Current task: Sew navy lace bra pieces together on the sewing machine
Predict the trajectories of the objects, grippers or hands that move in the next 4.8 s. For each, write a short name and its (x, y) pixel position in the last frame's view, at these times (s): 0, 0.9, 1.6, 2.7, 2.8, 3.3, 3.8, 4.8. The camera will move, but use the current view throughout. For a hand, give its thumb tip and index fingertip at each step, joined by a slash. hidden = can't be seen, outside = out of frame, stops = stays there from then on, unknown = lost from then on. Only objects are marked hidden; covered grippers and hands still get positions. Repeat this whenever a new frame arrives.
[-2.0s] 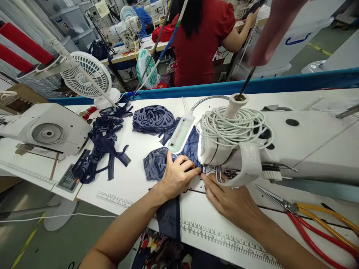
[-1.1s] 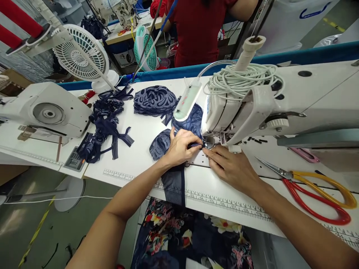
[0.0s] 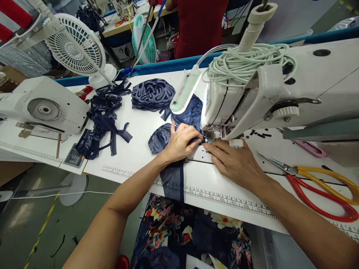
right hand: (215, 151)/(205, 145) (215, 146)/(206, 137) (217, 148)/(207, 144) (213, 150)/(205, 145) (212, 150)/(205, 145) (213, 151)/(203, 145) (217, 149)/(207, 146) (217, 149)/(207, 144)

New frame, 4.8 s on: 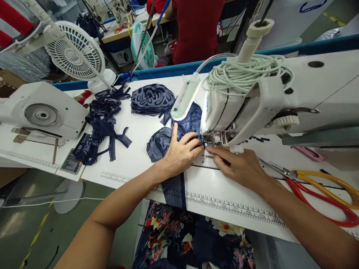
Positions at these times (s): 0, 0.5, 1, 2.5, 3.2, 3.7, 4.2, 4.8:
left hand: (197, 150)/(205, 149) (199, 147)/(201, 147) (199, 145)/(201, 146) (201, 147)/(201, 150) (195, 152)/(203, 150) (192, 149)/(203, 145) (191, 146)/(200, 144) (197, 140)/(198, 138)
right hand: (218, 154)/(207, 149) (220, 152)/(214, 153) unknown

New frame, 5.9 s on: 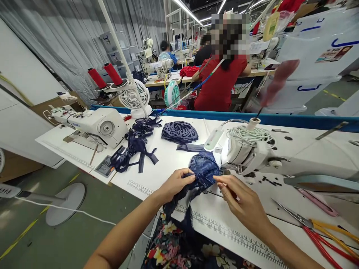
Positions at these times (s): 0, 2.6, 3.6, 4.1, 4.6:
navy lace bra piece: (197, 176) (221, 193) (224, 192) (224, 194) (223, 196)
left hand: (197, 176)/(196, 181) (224, 196)/(226, 200) (226, 200)/(234, 201) (227, 206)/(233, 208) (226, 202)/(226, 204)

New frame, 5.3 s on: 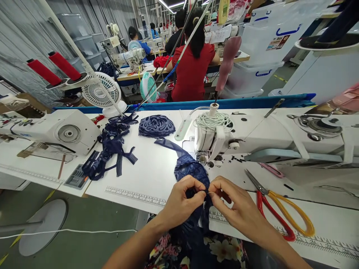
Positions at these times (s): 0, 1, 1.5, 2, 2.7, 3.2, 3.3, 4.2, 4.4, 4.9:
navy lace bra piece: (194, 191) (179, 189) (100, 193) (169, 191) (172, 184) stops
left hand: (204, 191)/(205, 194) (188, 187)/(186, 190) (98, 173)/(103, 172) (192, 164)/(192, 164) (192, 177)/(195, 170) stops
right hand: (213, 191)/(215, 198) (189, 184)/(197, 194) (106, 181)/(111, 183) (194, 175)/(194, 173) (199, 175)/(196, 170) (202, 169)/(197, 167) (202, 171)/(197, 170) (199, 169)/(199, 171) (199, 167)/(199, 169) (205, 176)/(197, 169)

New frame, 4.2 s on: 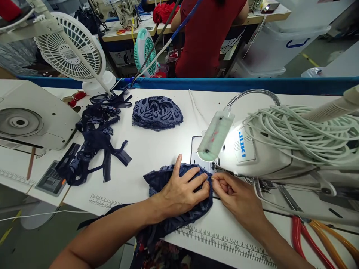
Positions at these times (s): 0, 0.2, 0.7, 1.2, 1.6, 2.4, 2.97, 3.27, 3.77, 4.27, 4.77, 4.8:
navy lace bra piece: (177, 200) (177, 200) (176, 200) (178, 198) (182, 193) (181, 190) (179, 188) (179, 187) (179, 190) (179, 192) (179, 193) (175, 193)
left hand: (204, 190)/(208, 185) (206, 191)/(209, 183) (208, 192)/(211, 183) (210, 191)/(213, 182) (212, 183)/(214, 175) (211, 182)/(215, 175) (209, 182)/(212, 177) (208, 180)/(210, 175) (209, 184)/(213, 179) (210, 188)/(215, 181) stops
right hand: (216, 181)/(213, 180) (216, 178)/(213, 178) (221, 188)/(210, 177) (234, 193)/(221, 184) (250, 191)/(239, 195) (249, 188)/(243, 189) (236, 185)/(228, 183) (238, 187)/(236, 186) (258, 184)/(247, 188) (259, 184)/(246, 185) (236, 185)/(227, 183) (236, 185)/(227, 183)

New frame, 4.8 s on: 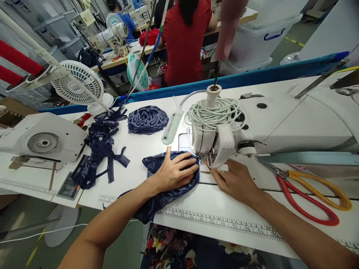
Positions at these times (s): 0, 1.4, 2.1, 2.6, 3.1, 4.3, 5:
navy lace bra piece: (165, 182) (170, 180) (166, 180) (164, 190) (163, 191) outside outside
left hand: (192, 174)/(198, 168) (191, 171)/(197, 164) (187, 172)/(194, 164) (183, 175)/(188, 164) (167, 158)/(169, 161) outside/(224, 260) outside
right hand: (212, 167)/(206, 167) (214, 169)/(207, 170) (213, 170)/(206, 170) (211, 171)/(205, 168) (202, 195)/(194, 188) outside outside

